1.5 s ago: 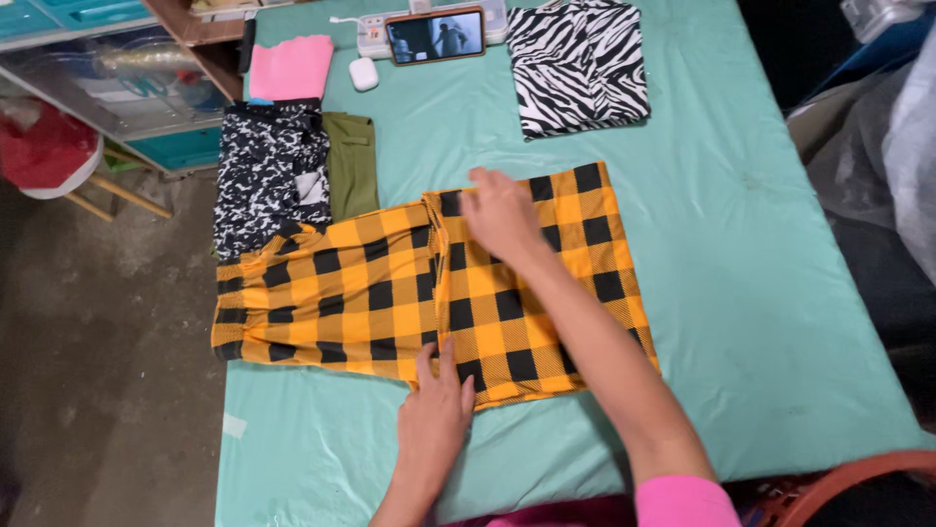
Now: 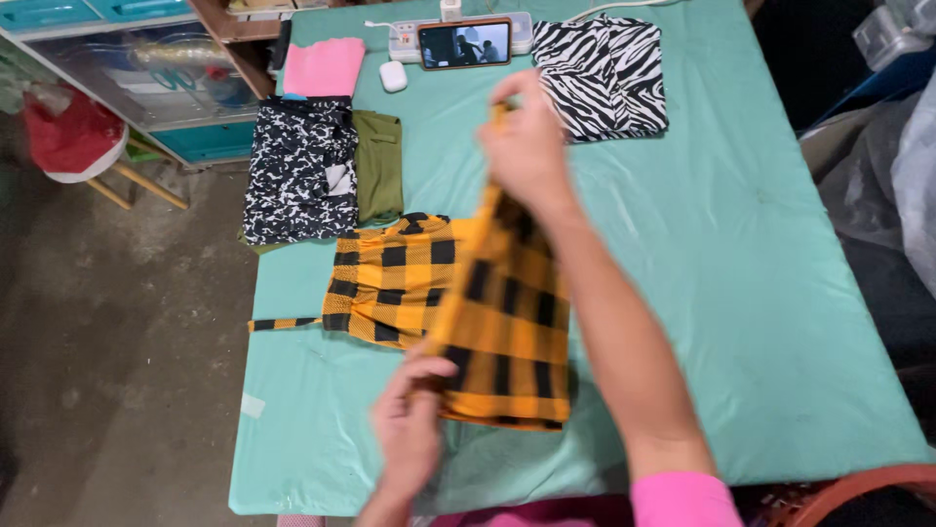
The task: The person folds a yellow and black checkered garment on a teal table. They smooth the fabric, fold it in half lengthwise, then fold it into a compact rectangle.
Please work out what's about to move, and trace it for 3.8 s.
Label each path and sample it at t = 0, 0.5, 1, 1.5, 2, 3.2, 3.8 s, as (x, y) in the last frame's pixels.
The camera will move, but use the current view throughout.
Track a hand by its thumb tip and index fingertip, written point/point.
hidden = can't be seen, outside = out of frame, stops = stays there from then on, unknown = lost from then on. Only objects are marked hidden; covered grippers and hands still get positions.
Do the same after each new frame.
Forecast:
yellow and black checkered pants: (465, 300) (424, 304) (431, 296) (426, 294) (425, 290) (314, 172) (314, 172)
left hand: (429, 386)/(443, 367) (340, 349)/(323, 343) (380, 275)/(326, 265) (369, 274)/(354, 265) (359, 265)/(334, 237) (420, 228)/(408, 194) (494, 283)/(490, 244)
right hand: (491, 136)/(504, 103) (369, 204)/(372, 180) (497, 266)/(535, 235) (498, 265)/(521, 235) (494, 260)/(509, 223) (436, 234)/(436, 191) (522, 295)/(526, 238)

